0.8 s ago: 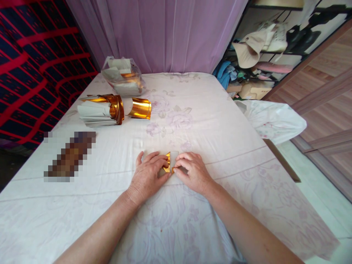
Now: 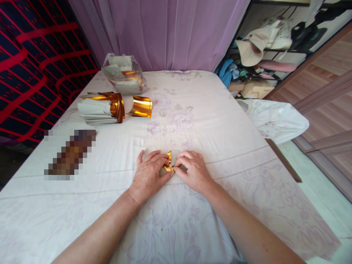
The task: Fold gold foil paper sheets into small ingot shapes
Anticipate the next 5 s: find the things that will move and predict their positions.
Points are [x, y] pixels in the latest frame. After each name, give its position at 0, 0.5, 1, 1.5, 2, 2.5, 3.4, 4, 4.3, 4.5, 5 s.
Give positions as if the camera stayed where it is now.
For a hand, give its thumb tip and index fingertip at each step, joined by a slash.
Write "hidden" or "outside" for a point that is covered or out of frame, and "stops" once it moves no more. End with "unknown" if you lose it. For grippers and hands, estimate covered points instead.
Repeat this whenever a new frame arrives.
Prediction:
left hand: [172, 172]/[170, 167] [171, 172]/[169, 167] [171, 172]/[170, 167] [170, 172]/[169, 167] [170, 172]/[169, 167] [166, 172]/[170, 166] [162, 165]/[167, 164] [163, 165]/[165, 161] [164, 166]/[164, 167] [167, 169]/[165, 169] [170, 169]/[166, 166]
right hand: [177, 166]/[176, 168] [176, 166]/[176, 166] [175, 167]/[175, 166] [179, 164]/[176, 165] [179, 165]/[175, 164] [190, 157]/[180, 151] [185, 161]/[177, 160] [177, 168]/[172, 169] [176, 166]/[174, 169] stops

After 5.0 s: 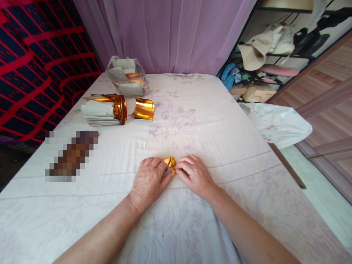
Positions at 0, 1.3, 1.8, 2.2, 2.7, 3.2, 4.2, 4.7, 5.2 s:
left hand: [172, 172]/[168, 169] [172, 172]/[167, 170] [172, 173]/[167, 171] [171, 173]/[166, 171] [169, 174]/[166, 171] [167, 175]/[166, 172] [159, 171]/[163, 168] [164, 172]/[165, 169] [166, 169]/[163, 168]

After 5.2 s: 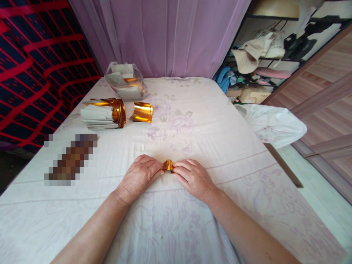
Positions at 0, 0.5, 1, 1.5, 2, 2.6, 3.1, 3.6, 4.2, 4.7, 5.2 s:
left hand: [164, 171]/[162, 170] [162, 171]/[162, 170] [161, 168]/[160, 169] [161, 166]/[160, 168] [162, 166]/[160, 169] [162, 165]/[164, 163] [161, 165]/[164, 164] [162, 166]/[164, 164] [156, 163]/[163, 162] [160, 166]/[164, 163] [158, 161]/[157, 163]
right hand: [174, 174]/[171, 173] [176, 171]/[173, 172] [176, 167]/[175, 171] [176, 165]/[176, 168] [177, 163]/[178, 167] [177, 166]/[169, 163] [180, 168]/[172, 167] [172, 165]/[175, 165] [177, 165]/[172, 164] [175, 164]/[170, 162] [175, 162]/[170, 161]

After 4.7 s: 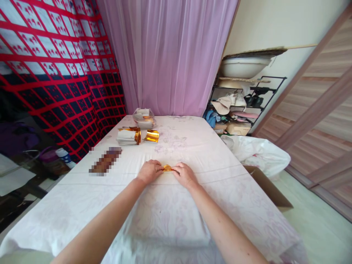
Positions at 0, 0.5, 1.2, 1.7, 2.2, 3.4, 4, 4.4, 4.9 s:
small folded gold foil paper: [167, 168] [167, 165] [171, 162] stops
left hand: [162, 171]/[165, 170] [162, 165]/[161, 169] [165, 163]/[167, 162] [166, 161]/[165, 164] [167, 161]/[166, 165] [167, 161]/[167, 165] [166, 159]/[167, 164] stops
right hand: [173, 171]/[170, 169] [173, 168]/[170, 168] [177, 162]/[174, 163] [177, 161]/[175, 161] [177, 162]/[175, 164] [178, 161]/[177, 167] stops

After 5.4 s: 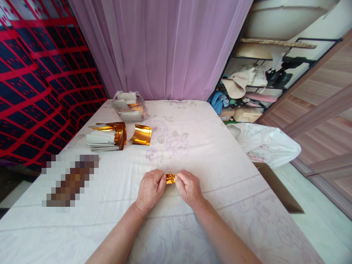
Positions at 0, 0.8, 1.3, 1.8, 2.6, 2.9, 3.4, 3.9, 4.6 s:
left hand: [164, 175]/[164, 183] [163, 175]/[163, 182] [164, 176]/[164, 182] [163, 175]/[163, 182] [165, 177]/[164, 183] [165, 176]/[165, 183] [166, 177]/[166, 184] [165, 177]/[164, 184] [170, 180]/[167, 185]

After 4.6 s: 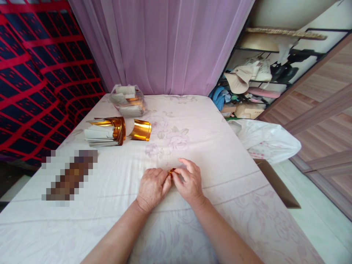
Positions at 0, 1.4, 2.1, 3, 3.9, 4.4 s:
left hand: [169, 177]/[166, 181] [163, 172]/[163, 179] [167, 177]/[165, 183] stops
right hand: [175, 172]/[174, 174] [177, 172]/[175, 175] [180, 171]/[179, 180] [178, 172]/[179, 181] stops

